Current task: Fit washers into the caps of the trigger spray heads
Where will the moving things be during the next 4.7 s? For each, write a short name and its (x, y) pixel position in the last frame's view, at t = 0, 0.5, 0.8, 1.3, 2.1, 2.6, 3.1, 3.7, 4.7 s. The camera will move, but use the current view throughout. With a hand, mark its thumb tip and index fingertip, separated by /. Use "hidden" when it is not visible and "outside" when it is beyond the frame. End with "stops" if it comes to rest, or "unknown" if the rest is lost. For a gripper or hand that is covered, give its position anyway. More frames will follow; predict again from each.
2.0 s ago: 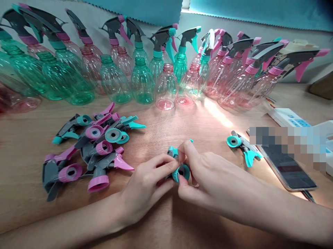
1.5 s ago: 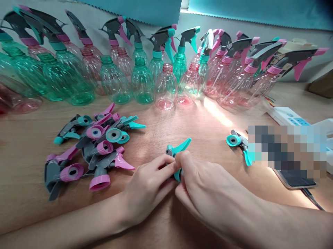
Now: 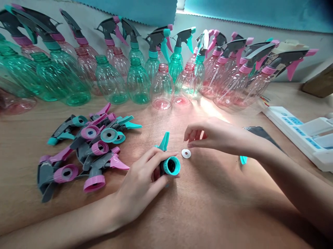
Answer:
white washer: (186, 153) (188, 156) (183, 148) (186, 150) (171, 165) (172, 166) (171, 166) hidden (174, 170)
left hand: (165, 170)/(179, 158) (165, 171)/(180, 159) (165, 170)/(180, 158) (168, 171)/(179, 160) (172, 171)/(176, 170) (171, 170)/(175, 169) (170, 171)/(177, 165) (173, 173)/(181, 167) (173, 173)/(182, 154)
right hand: (188, 148)/(187, 145) (187, 165)/(189, 157) (181, 152)/(190, 150) (189, 147)/(185, 153) (179, 166)/(176, 170) (181, 157)/(181, 157) (184, 168)/(166, 143) (182, 173)/(164, 145) (187, 173)/(178, 164)

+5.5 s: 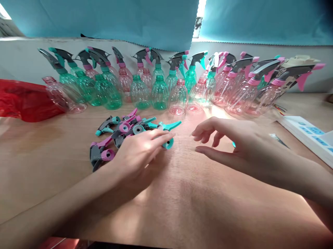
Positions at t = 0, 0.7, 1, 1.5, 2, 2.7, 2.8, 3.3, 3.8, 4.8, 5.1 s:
teal and gray trigger spray head: (165, 137) (155, 137) stops
teal and gray trigger spray head: (247, 146) (247, 146) (247, 146) (244, 146) (214, 153) (179, 170) (179, 171) (182, 174) (178, 168) (179, 173) (178, 170)
white washer: (238, 142) (238, 142) (238, 142) (238, 140) (210, 153) (182, 161) (182, 162) (184, 168) hidden hidden (187, 157)
left hand: (161, 148)/(178, 137) (140, 145)/(140, 127) (140, 145)/(140, 131) (186, 163)/(191, 155) (186, 166)/(196, 160) (184, 171)/(187, 155) (186, 171)/(188, 156) (188, 176)/(189, 163) (181, 160)/(185, 160) (179, 166)/(182, 163) (183, 169)/(184, 157)
right hand: (200, 150)/(195, 141) (174, 175)/(168, 148) (190, 166)/(184, 142) (231, 160)/(234, 141) (213, 160)/(206, 150) (190, 167)/(189, 159) (191, 161)/(193, 158) (187, 172)/(195, 163) (181, 167)/(188, 153) unknown

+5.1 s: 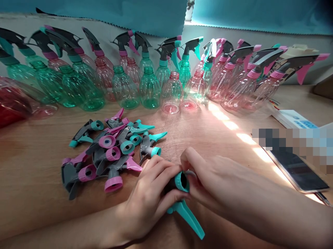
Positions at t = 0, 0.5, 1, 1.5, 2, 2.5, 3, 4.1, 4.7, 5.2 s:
white washer: (190, 174) (185, 177) (183, 179) (183, 178) (182, 178) (182, 177) hidden hidden (185, 184) (184, 183)
left hand: (187, 191)/(186, 174) (187, 188)/(188, 168) (189, 191)/(188, 171) (188, 188)/(187, 174) (189, 190)/(187, 173) (188, 188)/(189, 169) (188, 187)/(185, 189) (188, 186)/(184, 182) (189, 195)/(189, 181) (188, 192)/(188, 178)
right hand: (199, 186)/(192, 192) (189, 179)/(189, 164) (190, 172)/(191, 166) (195, 190)/(191, 178) (190, 180)/(190, 174) (190, 180)/(188, 173) unknown

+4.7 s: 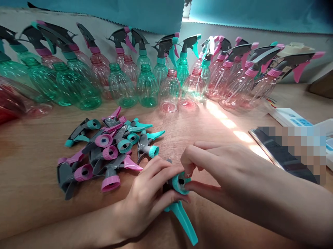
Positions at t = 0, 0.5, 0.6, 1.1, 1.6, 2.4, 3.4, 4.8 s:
teal and gray trigger spray head: (178, 193) (178, 192) (178, 193) (175, 187) (176, 185) (90, 132) (88, 140) (88, 140)
white washer: (182, 182) (181, 182) (181, 182) (177, 175) (178, 173) hidden hidden hidden
pink and gray trigger spray head: (71, 173) (71, 173) (71, 173) (71, 173) (71, 173) (71, 173) (68, 187) (153, 192)
pink and gray trigger spray head: (114, 167) (114, 167) (114, 167) (114, 167) (114, 167) (114, 167) (98, 190) (108, 185)
left hand: (186, 193)/(186, 179) (185, 190)/(185, 176) (184, 191)/(186, 175) (184, 183)/(180, 172) (184, 183)/(181, 167) (107, 129)/(97, 120) (78, 191)/(79, 175) (171, 201)/(169, 180)

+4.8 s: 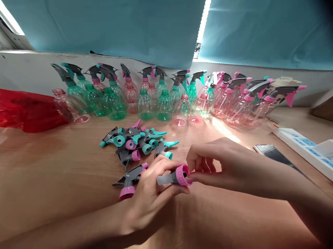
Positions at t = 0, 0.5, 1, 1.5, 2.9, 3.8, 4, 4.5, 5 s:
left hand: (187, 185)/(185, 171) (184, 182)/(183, 173) (180, 178)/(182, 167) (176, 179)/(182, 170) (180, 179)/(180, 167) stops
right hand: (190, 177)/(197, 179) (184, 181)/(193, 169) (188, 182)/(192, 175) (186, 177)/(191, 175) (185, 169)/(183, 171) (189, 169)/(185, 174) (189, 169)/(185, 172) stops

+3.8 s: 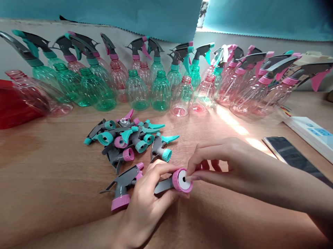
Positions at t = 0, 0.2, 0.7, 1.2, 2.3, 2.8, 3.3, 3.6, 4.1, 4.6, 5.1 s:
pink and gray trigger spray head: (174, 182) (174, 182) (174, 184) (174, 183) (175, 185) (174, 186) (175, 186) (176, 188) (181, 192) (242, 122) (231, 139)
white washer: (184, 179) (185, 180) (185, 182) (184, 182) (184, 184) (183, 185) (185, 186) (187, 187) hidden hidden hidden
left hand: (182, 186)/(182, 172) (183, 186)/(183, 172) (182, 186)/(184, 173) (182, 187)/(184, 172) (189, 194)/(188, 175) (187, 193)/(186, 176) (185, 191)/(185, 177) (185, 192)/(186, 178) (187, 196)/(176, 165) (179, 183)/(175, 163) (177, 182)/(184, 176)
right hand: (194, 180)/(189, 187) (194, 181)/(190, 184) (193, 186)/(193, 189) (193, 184)/(190, 187) (195, 185)/(189, 187) (192, 194)/(186, 196) (197, 192)/(192, 194) (195, 196)/(190, 191) (191, 211)/(180, 197) (240, 127)/(236, 124) (234, 132)/(230, 125)

